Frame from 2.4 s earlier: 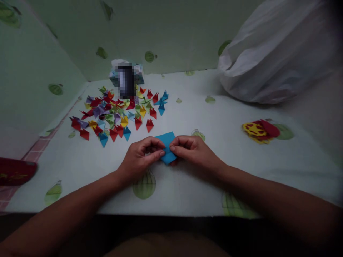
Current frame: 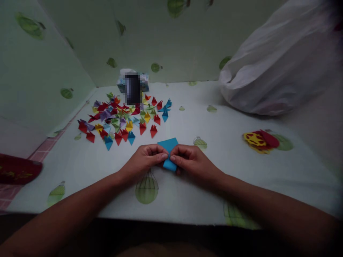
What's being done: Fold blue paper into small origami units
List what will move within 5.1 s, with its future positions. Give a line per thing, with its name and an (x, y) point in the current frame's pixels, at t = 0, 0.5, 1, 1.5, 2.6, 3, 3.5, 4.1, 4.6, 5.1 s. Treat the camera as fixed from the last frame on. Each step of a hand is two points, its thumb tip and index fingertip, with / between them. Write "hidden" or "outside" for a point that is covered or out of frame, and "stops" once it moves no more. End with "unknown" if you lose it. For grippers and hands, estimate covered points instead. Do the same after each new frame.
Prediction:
small folded blue origami paper: (170, 162) (171, 164) (169, 158) (169, 154) (170, 154) (170, 155) (169, 157) (170, 156) (170, 159) (171, 157)
left hand: (170, 155)/(168, 158) (172, 157)/(167, 158) (168, 154)/(164, 156) (166, 149)/(163, 149) (171, 157)/(165, 162) (170, 155)/(166, 156) (170, 152)/(165, 157) (172, 158)/(163, 165) (173, 155)/(166, 161) (174, 157)/(165, 167)

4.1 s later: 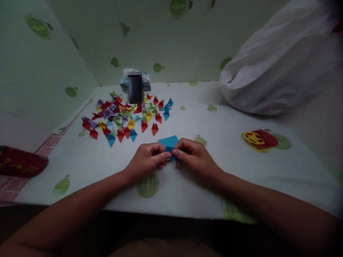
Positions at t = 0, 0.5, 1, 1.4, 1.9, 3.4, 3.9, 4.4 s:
left hand: (173, 154)/(164, 160) (173, 151)/(167, 157) (175, 153)/(166, 163) (172, 149)/(167, 155) (169, 148)/(165, 145) (171, 152)/(168, 146) (171, 150)/(167, 148) (171, 151)/(167, 149)
right hand: (171, 151)/(178, 157) (169, 151)/(178, 159) (171, 150)/(178, 157) (172, 146)/(178, 155) (173, 143)/(178, 152) (172, 145)/(176, 154) (171, 150)/(172, 149) (171, 150)/(175, 152)

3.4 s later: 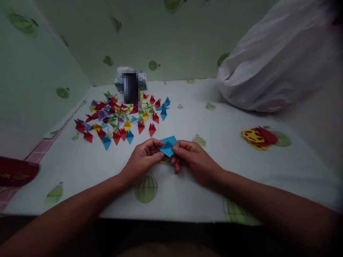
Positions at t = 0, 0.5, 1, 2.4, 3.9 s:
small folded blue origami paper: (167, 149) (168, 151) (168, 153) (171, 162) (167, 150)
left hand: (169, 154)/(165, 148) (169, 153)/(164, 150) (169, 153)/(165, 152) (172, 158)/(170, 161) (166, 152)/(164, 149)
right hand: (170, 147)/(174, 156) (169, 153)/(170, 151) (169, 153)/(174, 155) (172, 152)/(177, 159) (170, 158)/(169, 149)

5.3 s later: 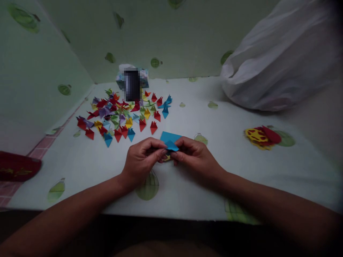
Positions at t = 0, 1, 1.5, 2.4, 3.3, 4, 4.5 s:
small folded blue origami paper: (171, 146) (168, 151) (168, 154) (170, 156) (172, 154) (170, 154) (170, 150)
left hand: (167, 150)/(165, 149) (166, 151)/(161, 153) (167, 153)/(162, 155) (170, 154)/(163, 155) (172, 152)/(168, 155) (170, 152)/(165, 157) (169, 147)/(164, 153)
right hand: (170, 154)/(174, 155) (168, 156)/(174, 160) (170, 154)/(176, 163) (173, 154)/(179, 163) (174, 149)/(179, 155) (171, 152)/(176, 159) (172, 148)/(179, 157)

